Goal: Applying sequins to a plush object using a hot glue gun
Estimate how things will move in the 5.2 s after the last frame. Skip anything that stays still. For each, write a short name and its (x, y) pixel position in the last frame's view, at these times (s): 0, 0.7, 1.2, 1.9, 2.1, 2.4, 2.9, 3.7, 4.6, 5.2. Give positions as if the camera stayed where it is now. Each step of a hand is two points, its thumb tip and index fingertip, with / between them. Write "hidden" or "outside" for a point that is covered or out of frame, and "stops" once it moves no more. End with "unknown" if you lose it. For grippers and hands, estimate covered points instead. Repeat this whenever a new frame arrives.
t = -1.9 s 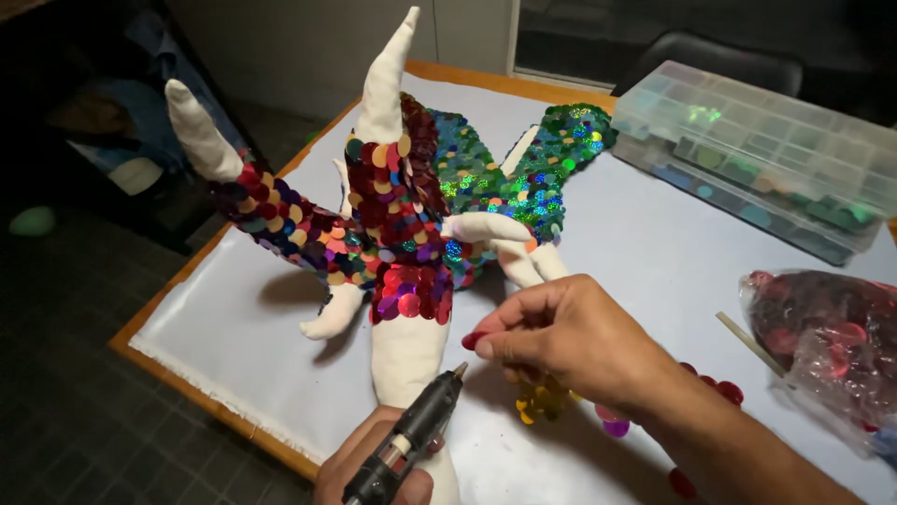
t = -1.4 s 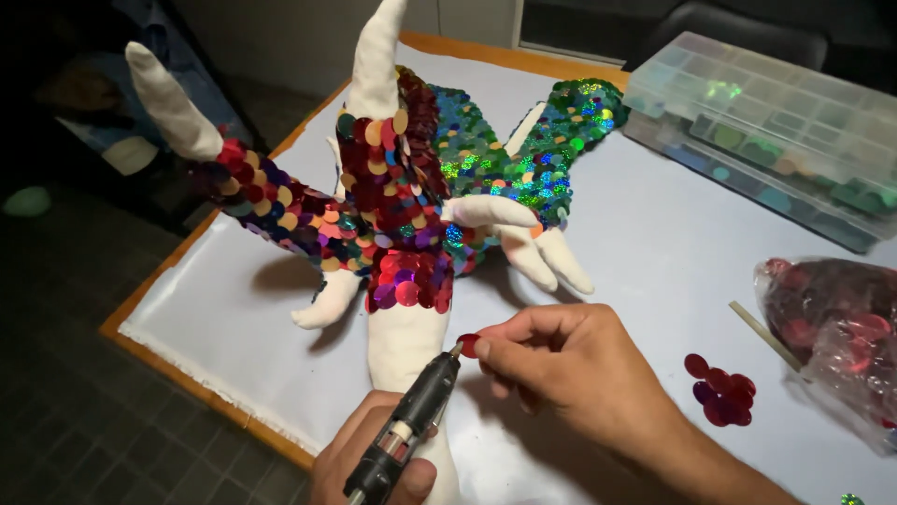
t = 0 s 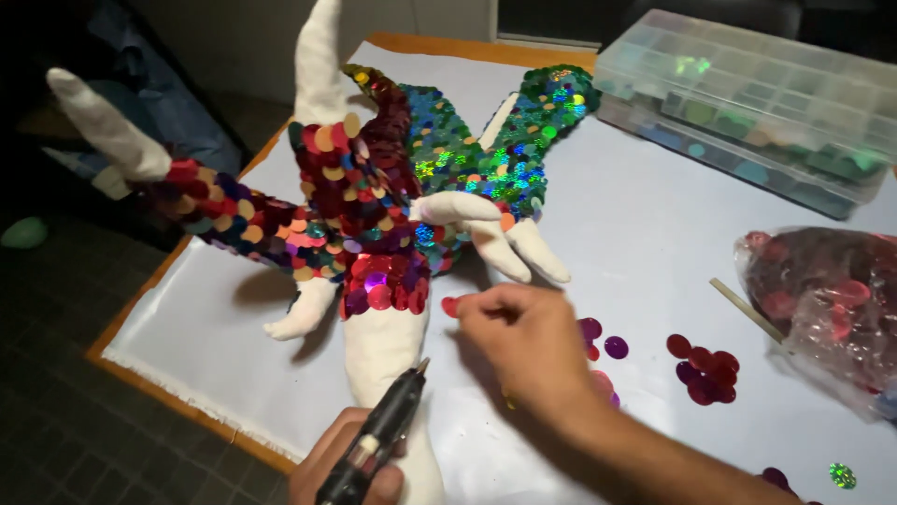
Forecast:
black hot glue gun: (376, 439) (366, 443) (359, 440) (351, 427) (349, 431) (369, 443) (349, 464) (356, 483) (373, 454) (378, 454)
red sequin: (453, 306) (417, 306) (418, 305) (418, 299) (418, 299) (418, 299) hidden hidden hidden hidden
red sequin: hidden hidden hidden hidden hidden (670, 357) (604, 348) (447, 328) (425, 369) (427, 366)
left hand: (401, 449)/(407, 451) (374, 481)/(398, 453) (364, 468)/(397, 449) (368, 463)/(376, 434) (358, 481)/(371, 444) (378, 486)/(387, 446) (366, 495)/(383, 467) outside/(401, 471) (397, 480)/(401, 445) (402, 477)/(402, 461)
right hand: (460, 310)/(456, 318) (425, 316)/(423, 316) (457, 327)/(427, 303) (545, 307)/(487, 271) (717, 326)/(697, 311) (657, 371)/(671, 350) (679, 338)/(685, 334) (446, 324)/(452, 339) (439, 367)/(433, 382) (443, 363)/(432, 374)

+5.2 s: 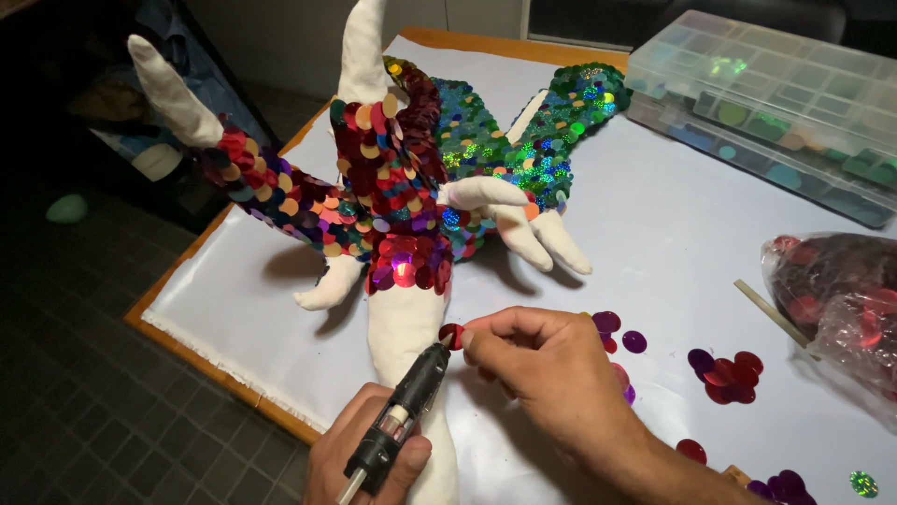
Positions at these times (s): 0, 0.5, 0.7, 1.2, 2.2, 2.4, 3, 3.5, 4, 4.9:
black hot glue gun: (401, 415) (396, 418) (385, 412) (380, 407) (376, 408) (381, 408) (349, 412) (355, 407) (355, 432) (341, 403)
red sequin: (451, 337) (478, 301) (473, 295) (459, 292) (447, 294) (445, 292) hidden hidden hidden hidden
red sequin: (690, 452) (690, 452) (690, 452) (690, 452) (690, 452) (690, 452) (690, 452) (685, 449) (586, 443) (378, 430)
left hand: (423, 435)/(422, 426) (421, 427)/(420, 433) (408, 427)/(414, 434) (412, 428)/(409, 436) (400, 431)/(405, 427) (404, 430)/(408, 430) (356, 445)/(369, 411) (374, 452)/(374, 427) (366, 462)/(382, 439) (397, 419)/(326, 399)
right hand: (466, 335)/(455, 345) (496, 313)/(486, 317) (483, 304)/(475, 306) (474, 309)/(458, 310) (489, 325)/(444, 305) (469, 323)/(442, 305) (681, 231)/(671, 194) (670, 464)/(703, 455) (680, 428)/(695, 430) (389, 423)/(380, 409)

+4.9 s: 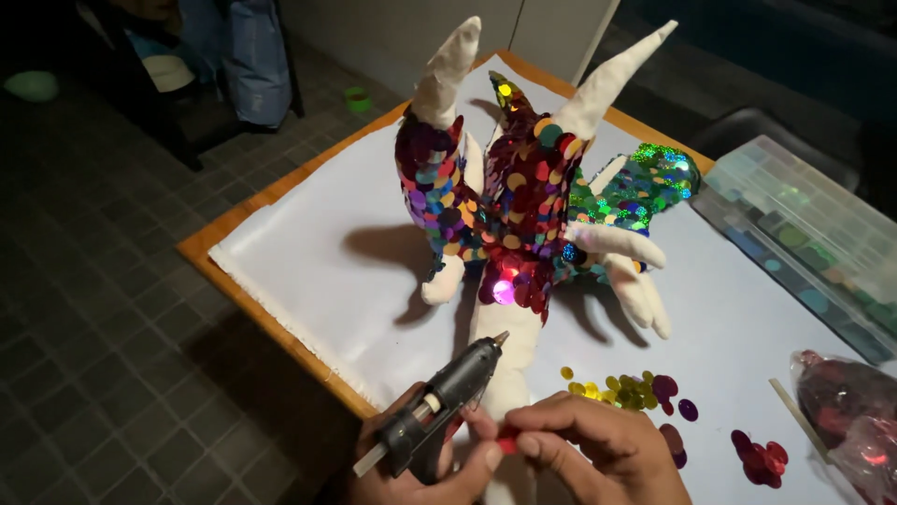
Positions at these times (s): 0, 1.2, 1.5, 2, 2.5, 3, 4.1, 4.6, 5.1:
black hot glue gun: (437, 404) (444, 413) (435, 414) (436, 412) (426, 416) (427, 413) (421, 418) (409, 414) (400, 412)
red sequin: (506, 445) (498, 354) (495, 355) (496, 347) (487, 305) (478, 305) (488, 312) stops
left hand: (496, 434)/(420, 396) (451, 448)/(456, 408) (452, 450)/(444, 432) (445, 441)/(441, 435) (437, 434)/(438, 436) (440, 436)/(442, 438) (442, 448)/(438, 428) unknown
right hand: (523, 442)/(508, 424) (514, 359)/(508, 365) (511, 359)/(505, 365) (511, 352)/(502, 347) (492, 335)/(499, 313) (493, 335)/(496, 328) (584, 371)/(544, 317) (746, 421)/(730, 380) (744, 416)/(725, 401)

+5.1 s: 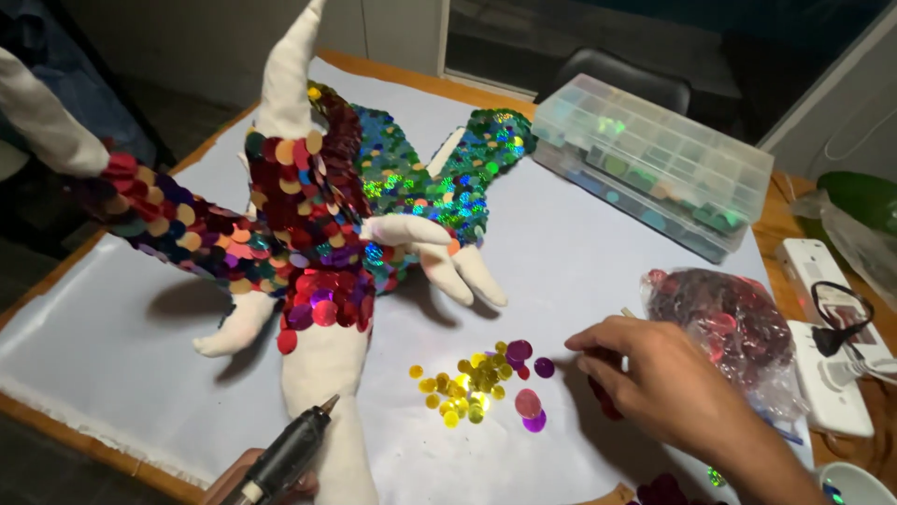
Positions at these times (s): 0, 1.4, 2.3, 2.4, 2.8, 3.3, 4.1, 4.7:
black hot glue gun: (282, 460) outside outside (272, 499) (286, 488) (274, 488) (268, 486) (240, 484)
purple sequin: (544, 368) (449, 408) (357, 397) (351, 395) (342, 397) (350, 384) (282, 332) (297, 331)
left hand: (316, 498)/(301, 495) outside outside/(302, 495) outside/(308, 486) outside/(309, 478) outside/(297, 502) outside/(297, 498) outside/(282, 493)
right hand: (579, 360)/(567, 349) (453, 468)/(451, 417) (363, 401)/(362, 405) (357, 399)/(354, 404) (350, 395)/(344, 403) (359, 381)/(356, 395) (270, 356)/(281, 350) (305, 368)/(288, 339)

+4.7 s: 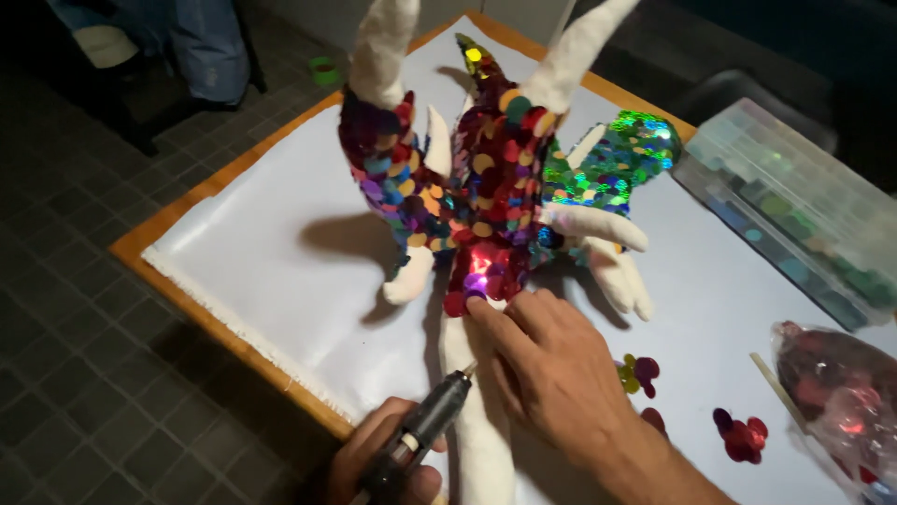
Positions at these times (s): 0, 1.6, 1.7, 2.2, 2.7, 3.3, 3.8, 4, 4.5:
black hot glue gun: (419, 435) (420, 435) (416, 434) (360, 439) (263, 447) (463, 402) stops
red sequin: hidden (750, 435) (746, 433) (662, 412) (544, 337) (508, 320) (504, 328) (506, 326) (512, 319)
right hand: (485, 338)/(475, 306) (757, 444)/(761, 428) (759, 443)/(764, 439) (684, 415)/(649, 407) (568, 356)/(551, 310) (535, 326)/(530, 334) (533, 335)/(523, 341) (536, 331)/(523, 338) (538, 325)/(529, 335)

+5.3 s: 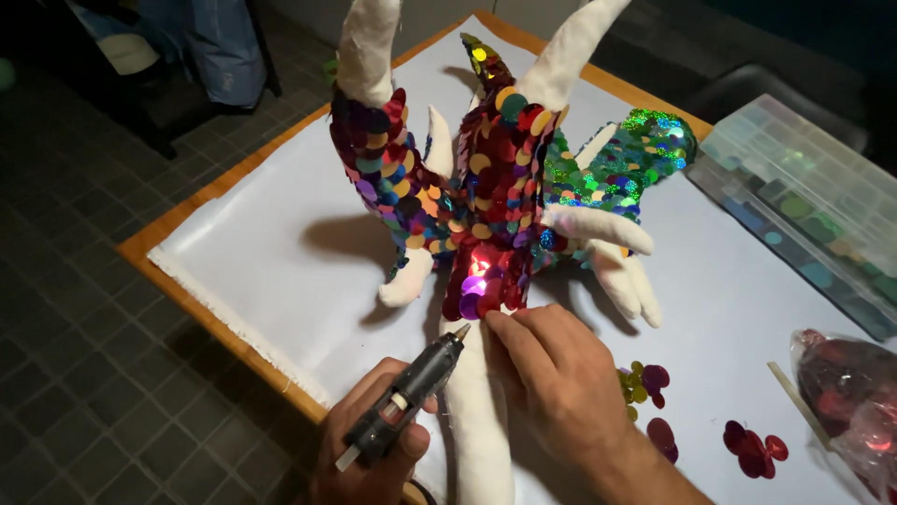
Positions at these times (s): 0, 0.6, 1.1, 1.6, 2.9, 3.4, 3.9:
black hot glue gun: (404, 397) (408, 393) (382, 382) (363, 373) (476, 451) stops
red sequin: hidden hidden hidden (770, 459) (535, 372) (532, 359) (532, 362)
right hand: (492, 337)/(495, 311) (720, 312)/(702, 257) (776, 453)/(767, 418) (779, 460)/(769, 444) (542, 373)/(537, 382) (549, 362)/(537, 369) (549, 362)/(537, 369)

